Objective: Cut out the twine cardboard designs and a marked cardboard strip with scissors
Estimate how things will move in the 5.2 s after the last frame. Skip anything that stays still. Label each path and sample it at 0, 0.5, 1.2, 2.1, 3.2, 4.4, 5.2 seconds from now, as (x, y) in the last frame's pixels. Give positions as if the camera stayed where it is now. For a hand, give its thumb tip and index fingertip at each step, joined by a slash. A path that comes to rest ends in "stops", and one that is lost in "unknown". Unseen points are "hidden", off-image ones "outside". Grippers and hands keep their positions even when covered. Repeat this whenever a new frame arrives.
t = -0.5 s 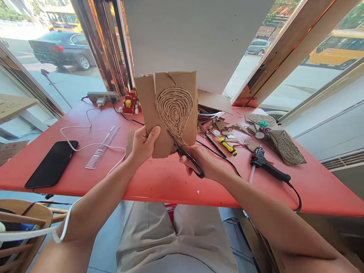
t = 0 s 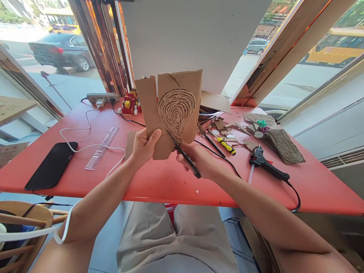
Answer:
cardboard with vase-shaped twine design: (176, 114) (177, 115) (174, 122) (170, 121) (168, 135) (172, 117) (168, 110)
black scissors: (182, 152) (182, 152) (179, 153) (177, 152) (192, 138) (197, 132) (201, 130)
plain cardboard offcut: hidden hidden hidden hidden (136, 126) (135, 135) (135, 135)
left hand: (157, 128)/(150, 140) (158, 127)/(154, 138) (162, 124)/(151, 140) (159, 122)/(156, 135) (137, 108)/(131, 123) (162, 134)/(153, 118) (174, 140)/(164, 135)
right hand: (165, 155)/(184, 160) (166, 158)/(181, 163) (164, 158)/(178, 166) (160, 157)/(172, 162) (172, 140)/(191, 149) (178, 133)/(188, 138) (183, 134)/(194, 138)

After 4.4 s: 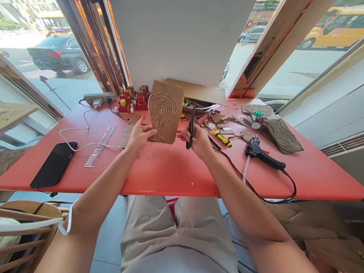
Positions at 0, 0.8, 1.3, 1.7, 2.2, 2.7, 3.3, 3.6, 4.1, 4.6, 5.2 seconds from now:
cardboard with vase-shaped twine design: (165, 112) (157, 105) (136, 102) (146, 100) (156, 102) (152, 98) (152, 96) (154, 100) (152, 100) (155, 100) (152, 104)
black scissors: (191, 126) (193, 124) (185, 136) (181, 143) (180, 145) (178, 145) (179, 146) (179, 150) stops
left hand: (157, 130)/(149, 115) (167, 135)/(159, 131) (151, 120)/(144, 120) (158, 128)/(149, 120) (166, 131)/(156, 126) (165, 130)/(153, 126) (166, 131)/(155, 129) (168, 135)/(155, 133) (168, 136)/(155, 133) (167, 135)/(156, 133) (151, 121)/(144, 135)
right hand: (171, 128)/(183, 132) (175, 128)/(188, 132) (169, 142)/(181, 144) (167, 146)/(179, 151) (167, 145)/(179, 153) (166, 147)/(182, 151) (167, 151)/(185, 153) (166, 153)/(181, 156) (165, 154)/(179, 156) (160, 149)/(180, 156) (159, 153)/(175, 158)

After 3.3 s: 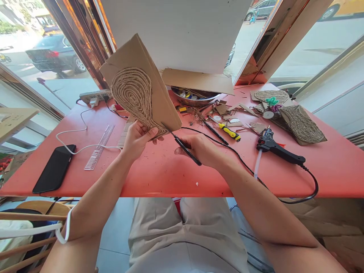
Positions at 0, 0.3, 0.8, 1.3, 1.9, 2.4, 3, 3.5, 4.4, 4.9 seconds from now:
cardboard with vase-shaped twine design: (139, 90) (144, 93) (144, 94) (146, 94) (144, 99) (146, 112) (145, 112) (145, 109) (139, 111) (153, 114)
black scissors: (180, 143) (180, 147) (179, 147) (178, 148) (177, 150) (174, 154) (175, 156) (195, 123) (198, 129) (184, 153)
left hand: (163, 129)/(153, 127) (167, 133)/(153, 131) (166, 134)/(153, 131) (166, 133)/(154, 131) (145, 119)/(142, 134) (141, 111)/(146, 117) (142, 113)/(146, 118) (143, 113)/(148, 116) (133, 107)/(146, 112) (146, 116)/(153, 122)
right hand: (168, 150)/(187, 151) (166, 152)/(183, 154) (165, 153)/(180, 154) (158, 149)/(182, 154) (156, 154)/(177, 157) (156, 151)/(172, 164) (153, 154)/(172, 161) (170, 131)/(182, 134) (186, 131)/(181, 136) (164, 154)/(173, 165)

